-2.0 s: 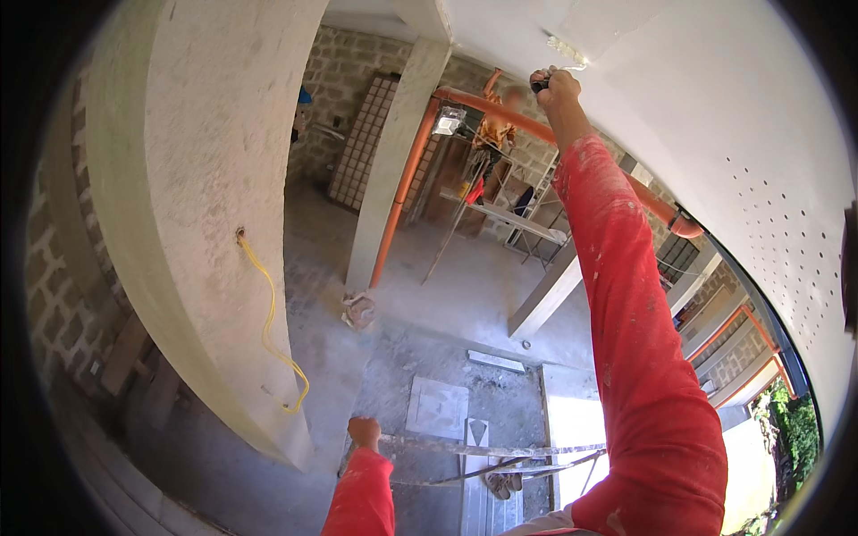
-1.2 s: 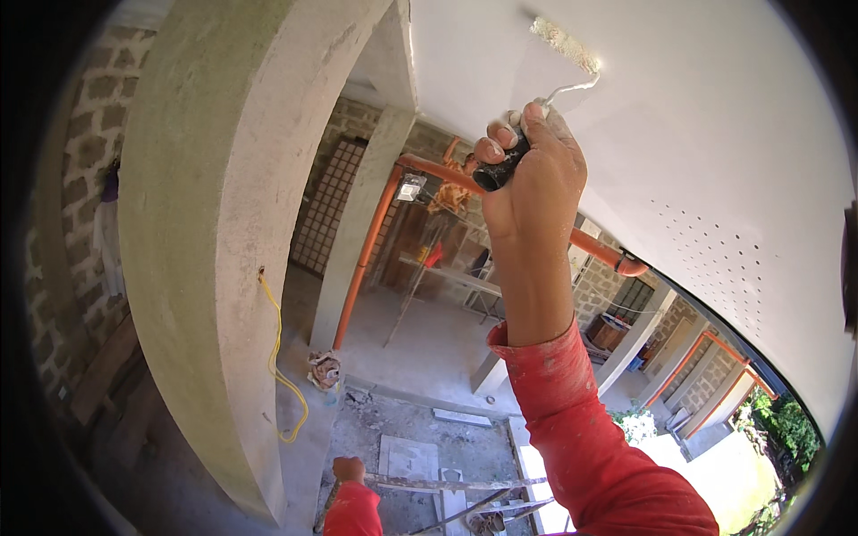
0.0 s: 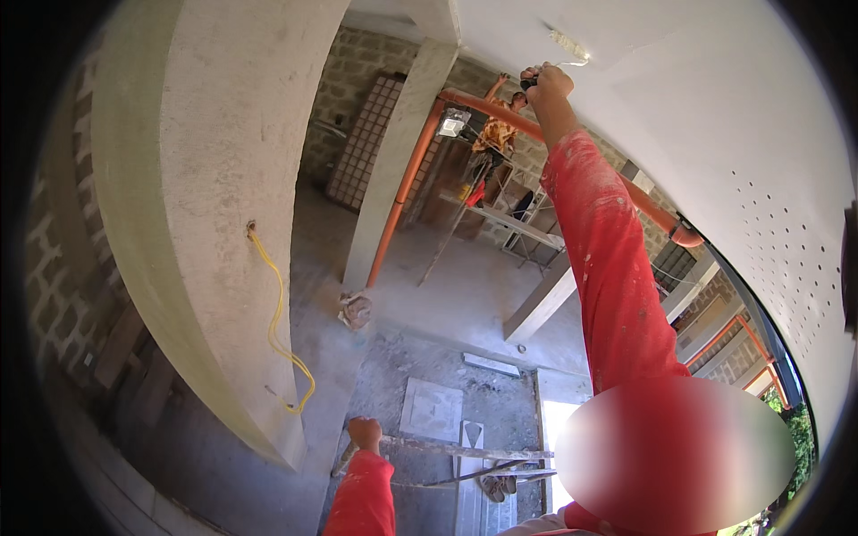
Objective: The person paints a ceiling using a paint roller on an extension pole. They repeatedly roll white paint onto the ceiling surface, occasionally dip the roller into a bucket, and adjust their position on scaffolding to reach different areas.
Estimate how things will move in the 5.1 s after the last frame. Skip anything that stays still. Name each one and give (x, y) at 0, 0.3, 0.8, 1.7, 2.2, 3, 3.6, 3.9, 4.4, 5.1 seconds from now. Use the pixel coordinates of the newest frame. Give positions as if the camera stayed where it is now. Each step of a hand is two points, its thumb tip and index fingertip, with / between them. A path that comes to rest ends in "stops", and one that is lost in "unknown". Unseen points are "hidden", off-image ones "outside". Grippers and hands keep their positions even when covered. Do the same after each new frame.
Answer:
small paint roller with black handle: (560, 63) (565, 62) (607, 19) (585, 29) (545, 52) (561, 19) outside (638, 25) (575, 53) (573, 75)
left hand: (367, 421)/(368, 427) (370, 419)/(371, 426) (384, 417)/(382, 419) (373, 417)/(374, 421) (367, 420)/(368, 425) (365, 422)/(367, 426) (371, 415)/(373, 418) (369, 415)/(371, 419) (367, 417)/(369, 422) (365, 421)/(367, 426)
right hand: (541, 65)/(543, 64) (550, 65)/(551, 64) (579, 27)/(581, 27) (552, 40)/(554, 44) (525, 55)/(531, 57) (535, 25)/(538, 28) (620, 13)/(612, 20) (607, 41)/(602, 34) (552, 61)/(554, 63) (562, 79)/(562, 80)

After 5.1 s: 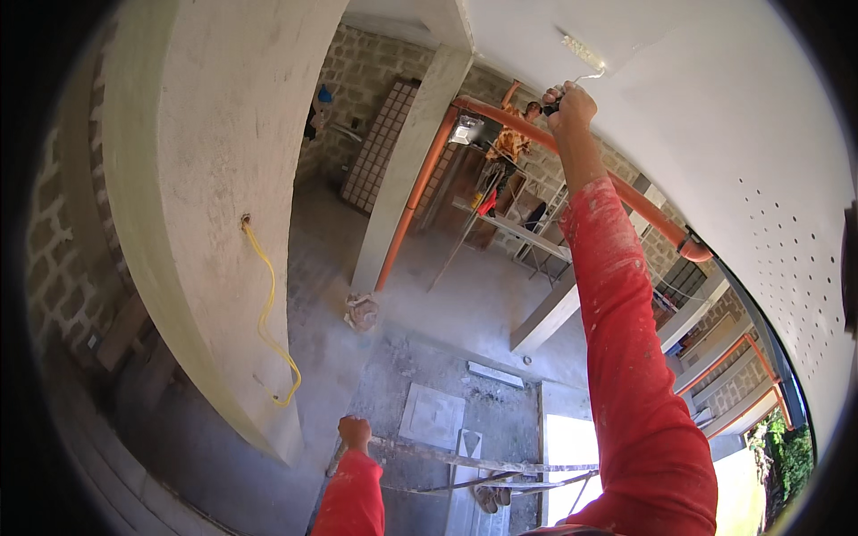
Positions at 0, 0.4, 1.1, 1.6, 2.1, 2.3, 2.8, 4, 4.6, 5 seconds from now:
small paint roller with black handle: (578, 79) (639, 50) (659, 81) (606, 101) (607, 105) (629, 107) (758, 124) (617, 126) (689, 108) (776, 164)
right hand: (566, 83)/(567, 84) (620, 71)/(615, 71) (632, 99)/(627, 100) (589, 106)/(592, 110) (597, 108)/(598, 110) (614, 115)/(613, 118) (743, 157)/(734, 142) (609, 126)/(610, 129) (677, 125)/(675, 126) (763, 202)/(753, 165)

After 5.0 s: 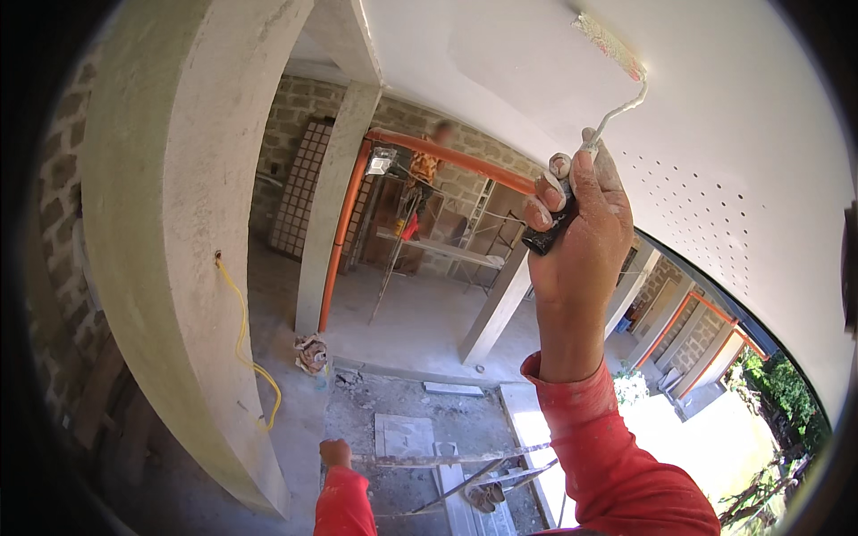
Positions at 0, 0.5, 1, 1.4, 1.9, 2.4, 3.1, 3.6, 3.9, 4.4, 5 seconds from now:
small paint roller with black handle: (598, 129) (574, 132) (523, 131) (494, 117) (500, 101) (565, 84) (483, 71) (461, 89) (458, 92) (454, 83) (467, 37)
right hand: (591, 157)/(580, 136) (561, 152)/(555, 146) (516, 138)/(517, 141) (485, 126)/(486, 128) (492, 109)/(490, 111) (562, 109)/(550, 105) (462, 86)/(459, 88) (445, 96)/(446, 97) (449, 93)/(449, 93) (441, 85)/(442, 84) (458, 48)/(461, 56)

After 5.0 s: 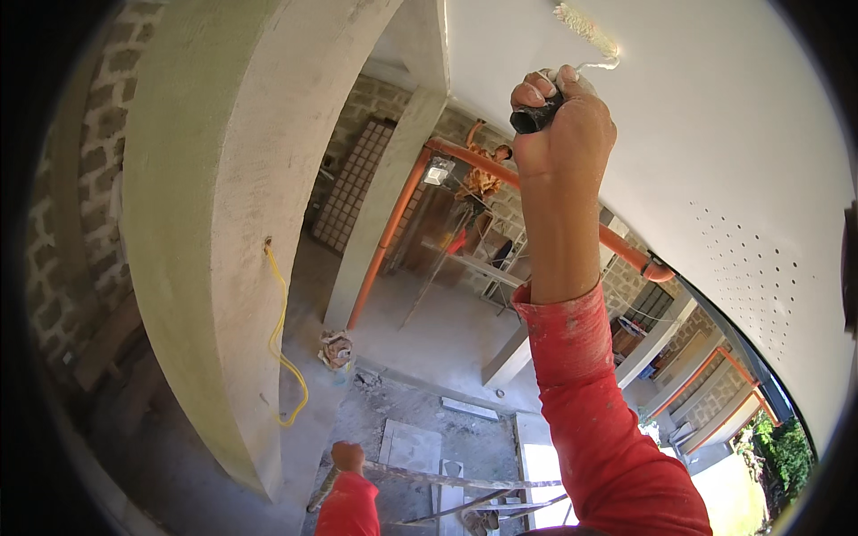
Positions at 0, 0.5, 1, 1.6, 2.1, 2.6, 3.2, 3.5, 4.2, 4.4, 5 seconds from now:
small paint roller with black handle: (581, 67) (601, 71) (651, 119) (526, 386) (499, 426) (471, 444) (466, 442) stops
left hand: (353, 446)/(353, 450) (354, 445)/(352, 447) (352, 445)/(351, 447) (352, 447)/(353, 451) (343, 445)/(341, 442) (334, 450)/(331, 448) (388, 237)/(371, 225) (519, 102)/(504, 88) (544, 82)/(535, 59) (546, 83)/(535, 56) (531, 76)/(522, 60)
right hand: (569, 76)/(572, 86) (584, 78)/(582, 88) (633, 134)/(628, 142) (517, 406)/(515, 401) (490, 446)/(492, 449) (467, 467)/(475, 463) (461, 469)/(467, 466) stops

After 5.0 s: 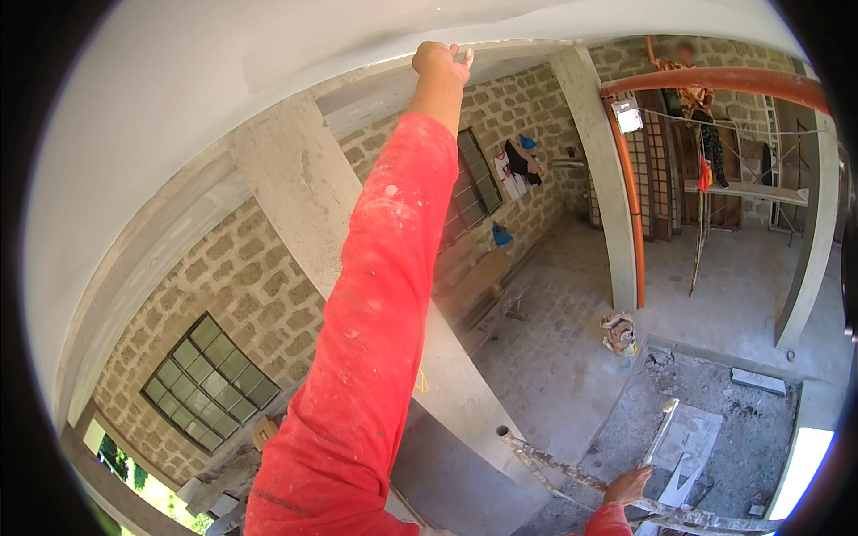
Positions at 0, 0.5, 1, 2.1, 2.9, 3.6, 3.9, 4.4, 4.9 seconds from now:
left hand: (437, 45)/(431, 38) (456, 28)/(442, 14) (462, 37)/(456, 33) (530, 38)/(515, 22) (520, 33)/(502, 23) (529, 38)/(515, 31) (534, 23)/(521, 12) (541, 40)/(525, 30) (536, 29)/(510, 10)

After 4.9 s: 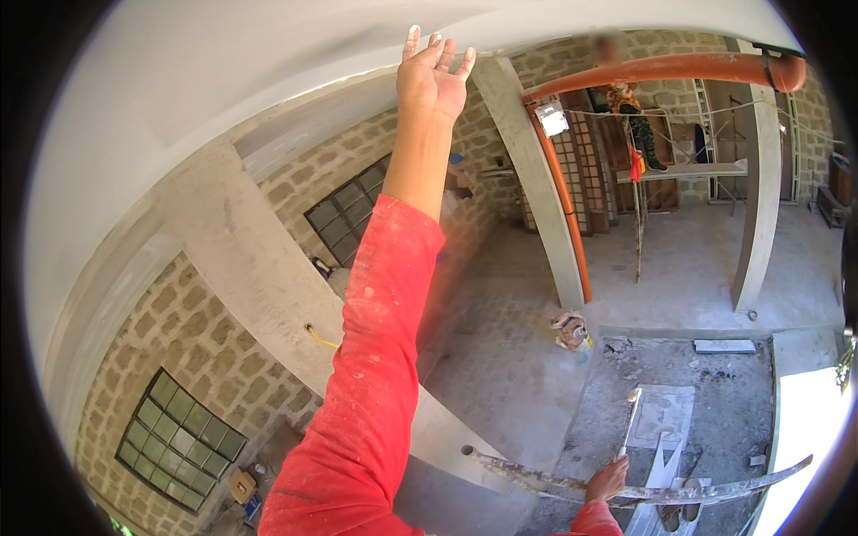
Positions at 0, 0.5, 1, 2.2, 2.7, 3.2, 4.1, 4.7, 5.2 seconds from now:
small paint roller with black handle: (627, 429) (627, 429) (627, 429) (626, 425) (626, 422) (626, 426) (629, 424) (625, 416) (417, 175)
left hand: (442, 47)/(417, 30) (438, 28)/(410, 14) (438, 37)/(415, 23) (451, 364)/(460, 368) (433, 217)/(436, 208) (427, 33)/(417, 22) (497, 217)/(498, 219) outside outside
right hand: (614, 460)/(625, 458) (615, 460)/(626, 457) (615, 459)/(625, 457) (617, 455)/(628, 454) (616, 455)/(626, 454) (615, 455)/(624, 455) (616, 456)/(625, 453) (609, 441)/(623, 432) (413, 246)/(439, 192)

